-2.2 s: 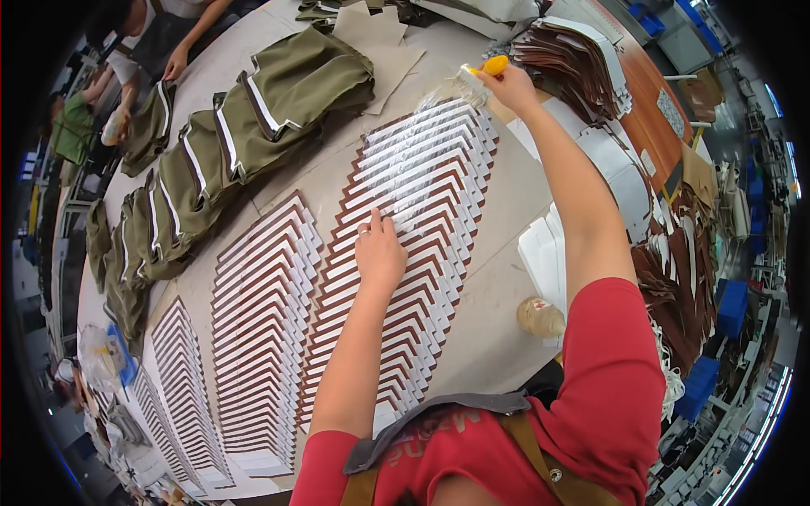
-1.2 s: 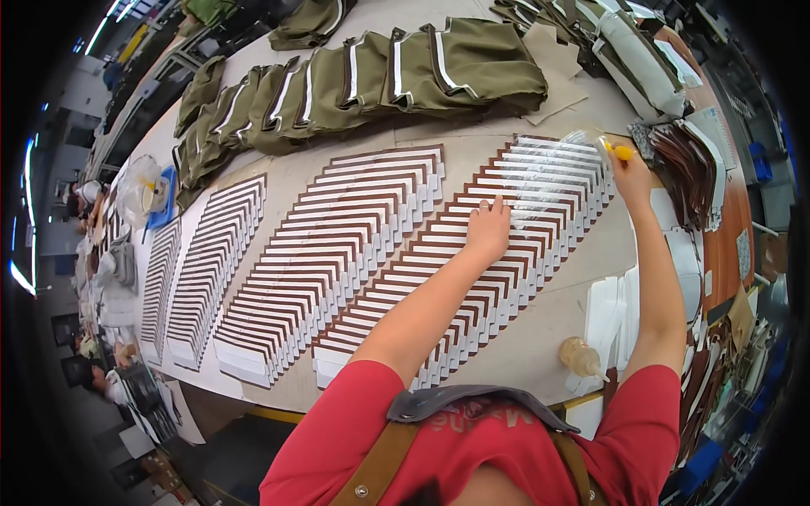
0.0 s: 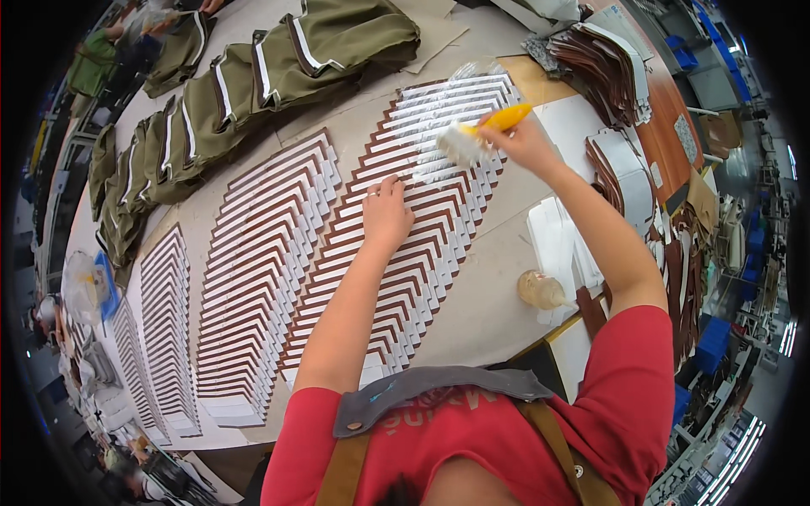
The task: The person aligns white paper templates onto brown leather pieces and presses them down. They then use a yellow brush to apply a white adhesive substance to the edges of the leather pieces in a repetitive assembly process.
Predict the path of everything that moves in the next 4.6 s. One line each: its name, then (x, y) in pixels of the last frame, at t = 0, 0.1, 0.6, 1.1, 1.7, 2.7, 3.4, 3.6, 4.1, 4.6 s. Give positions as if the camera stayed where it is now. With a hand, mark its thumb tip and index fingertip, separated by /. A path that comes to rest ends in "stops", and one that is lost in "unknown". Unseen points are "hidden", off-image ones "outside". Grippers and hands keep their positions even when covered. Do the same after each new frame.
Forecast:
yellow-handled glue brush: (481, 130) (490, 131) (505, 96) (439, 73) (372, 179) (399, 95) (417, 60) (412, 93) (415, 163) (363, 198)
left hand: (404, 210)/(401, 184) (406, 210)/(403, 184) (404, 210)/(403, 184) (404, 210)/(403, 184) (404, 249)/(403, 233) (411, 218)/(407, 205) (417, 206)/(416, 194) (411, 246)/(408, 224) (394, 288)/(393, 268) (395, 284)/(393, 263)
right hand: (489, 123)/(487, 117) (493, 129)/(493, 123) (497, 104)/(498, 100) (432, 79)/(447, 82) (370, 168)/(384, 160) (387, 103)/(406, 107) (409, 68)/(423, 67) (398, 108)/(409, 107) (411, 173)/(418, 167) (351, 208)/(367, 200)

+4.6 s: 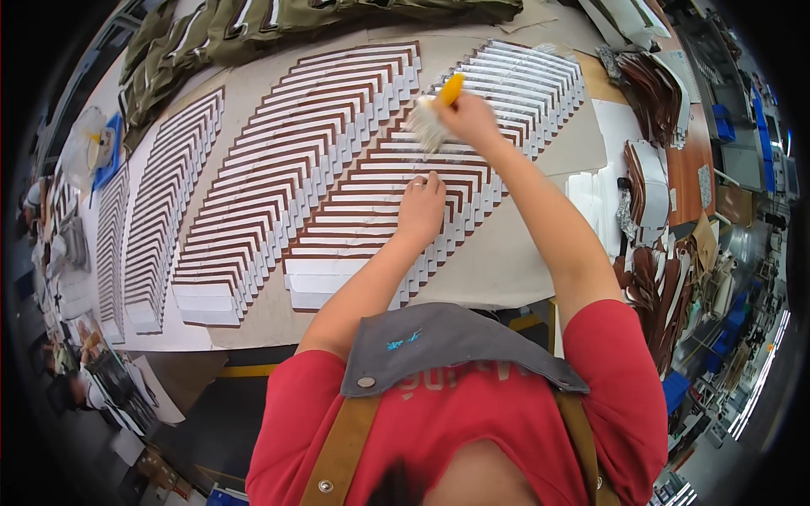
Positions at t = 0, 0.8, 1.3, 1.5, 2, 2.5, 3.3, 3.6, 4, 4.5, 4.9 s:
yellow-handled glue brush: (438, 108) (440, 85) (360, 161) (392, 135) (464, 106) (421, 182) (513, 104) (540, 75) (532, 54) (518, 34) (566, 41)
left hand: (432, 203)/(437, 182) (428, 209)/(433, 184) (406, 238)/(409, 219) (405, 238)/(410, 220) (405, 237)/(410, 217) (398, 237)/(403, 221) (443, 182)/(444, 169) (452, 163)/(453, 153) (474, 131)/(477, 122) stops
right hand: (426, 110)/(438, 112) (426, 90)/(438, 91) (361, 164)/(372, 163) (375, 140)/(386, 139) (448, 114)/(457, 119) (431, 177)/(435, 171) (514, 108)/(515, 108) (536, 71)/(540, 77) (528, 54)/(530, 57) (514, 36)/(518, 39) (564, 41)/(570, 44)

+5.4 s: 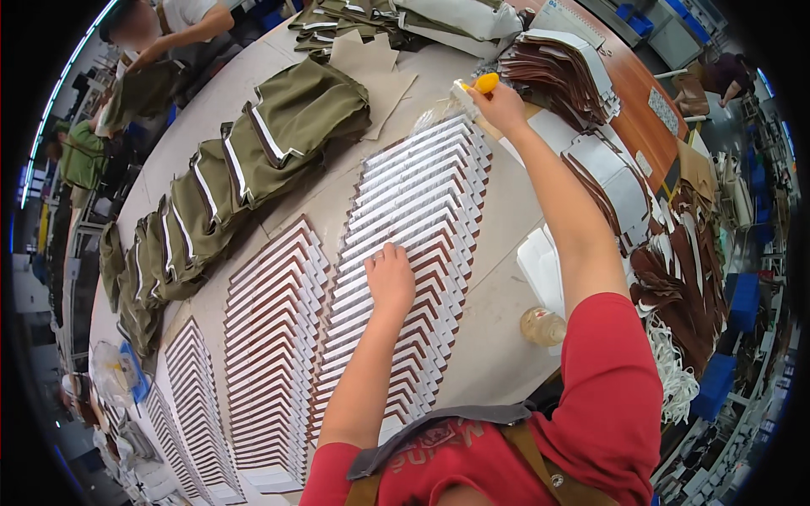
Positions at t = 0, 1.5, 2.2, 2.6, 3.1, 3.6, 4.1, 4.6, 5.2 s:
yellow-handled glue brush: (476, 89) (474, 170) (444, 225) (422, 242) (448, 240) (428, 295) (436, 289) (422, 339) (403, 401)
left hand: (399, 265)/(399, 258) (402, 289)/(396, 271) (405, 325)/(404, 315) (405, 327)/(404, 313) (405, 327)/(405, 312) (397, 360)/(396, 347) (396, 375)/(394, 361) (385, 421)/(383, 411) (381, 428)/(384, 418)
right hand: (466, 95)/(475, 95) (468, 176)/(470, 169) (436, 240)/(438, 231) (421, 249)/(432, 239) (442, 246)/(447, 237) (425, 305)/(430, 292) (427, 303)/(435, 292) (415, 354)/(417, 344) (402, 406)/(404, 399)

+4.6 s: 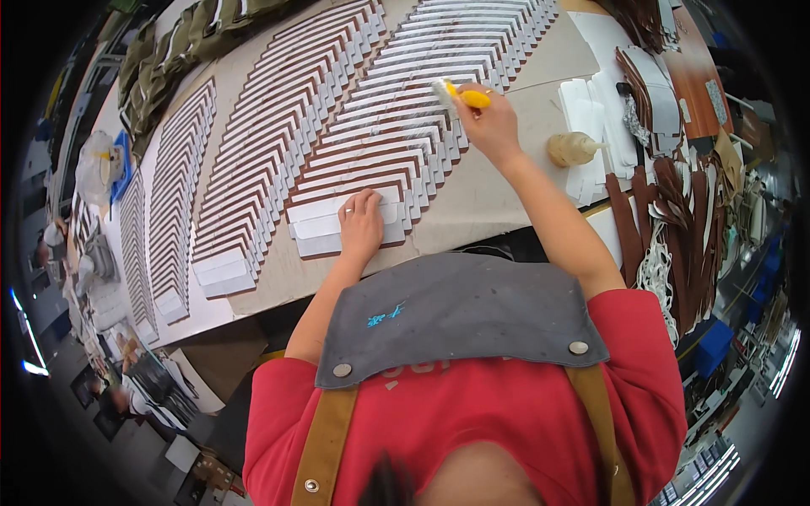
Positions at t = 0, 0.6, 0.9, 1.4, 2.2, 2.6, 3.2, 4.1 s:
yellow-handled glue brush: (459, 96) (416, 159) (412, 180) (391, 107) (374, 115) (373, 106) (371, 105) (358, 164)
left hand: (375, 213)/(377, 196) (368, 217)/(376, 202) (373, 218)/(379, 204) (376, 215)/(381, 204) (377, 216)/(381, 202) (377, 215)/(381, 203) (355, 226)/(360, 214) (346, 228)/(343, 213)
right hand: (448, 108)/(452, 103) (412, 164)/(416, 159) (413, 180)/(416, 174) (383, 121)/(394, 118) (373, 119)/(378, 110) (367, 114)/(377, 110) (366, 109)/(376, 103) (362, 173)/(358, 167)

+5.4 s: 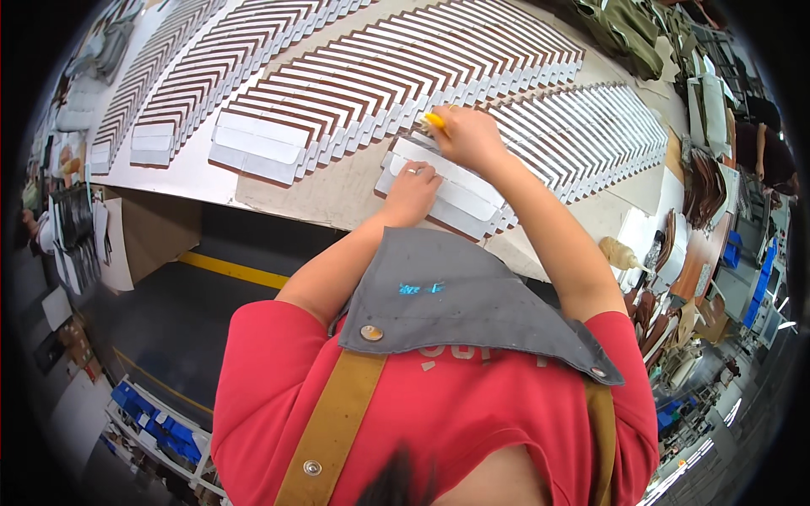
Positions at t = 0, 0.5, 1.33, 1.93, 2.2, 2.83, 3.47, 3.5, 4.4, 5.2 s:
yellow-handled glue brush: (433, 121) (483, 134) (479, 109) (559, 117) (547, 156) (575, 122) (622, 115) (623, 112) (659, 126) (679, 122)
left hand: (429, 191)/(437, 181) (430, 193)/(436, 182) (427, 189)/(437, 176) (422, 189)/(436, 174) (419, 190)/(433, 171) (415, 185)/(421, 168) (576, 133)/(584, 126) (575, 132)/(582, 125) (593, 125)/(597, 119) (593, 120)/(595, 119)
right hand: (427, 133)/(432, 126) (475, 139)/(481, 140) (479, 109)/(488, 114) (547, 117)/(549, 121) (538, 155)/(540, 161) (565, 125)/(564, 124) (620, 114)/(617, 112) (624, 110)/(622, 110) (656, 124)/(655, 126) (673, 123)/(675, 122)

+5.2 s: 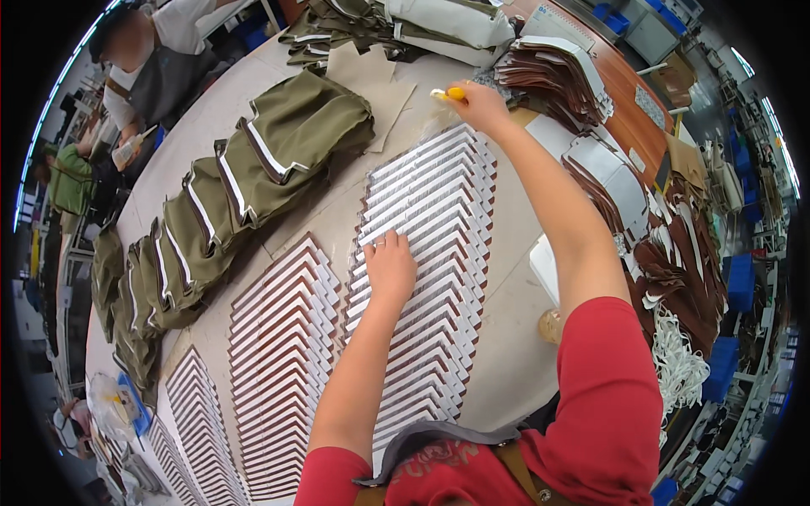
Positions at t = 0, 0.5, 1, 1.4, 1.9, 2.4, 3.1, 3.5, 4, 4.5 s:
yellow-handled glue brush: (448, 95) (514, 84) (336, 198) (227, 397) (211, 469) (198, 468) (181, 482) (172, 498) outside outside
left hand: (402, 253)/(402, 246) (401, 290)/(399, 279) (333, 494)/(333, 496) outside outside outside outside (171, 501)/(172, 493) outside/(178, 503) outside
right hand: (446, 107)/(447, 101) (528, 64)/(519, 74) (336, 183)/(338, 211) (241, 394)/(239, 407) (207, 464)/(215, 472) (198, 466)/(201, 472) (179, 478)/(181, 484) (172, 499)/(172, 495) (145, 445)/(143, 439) (135, 434)/(137, 436)

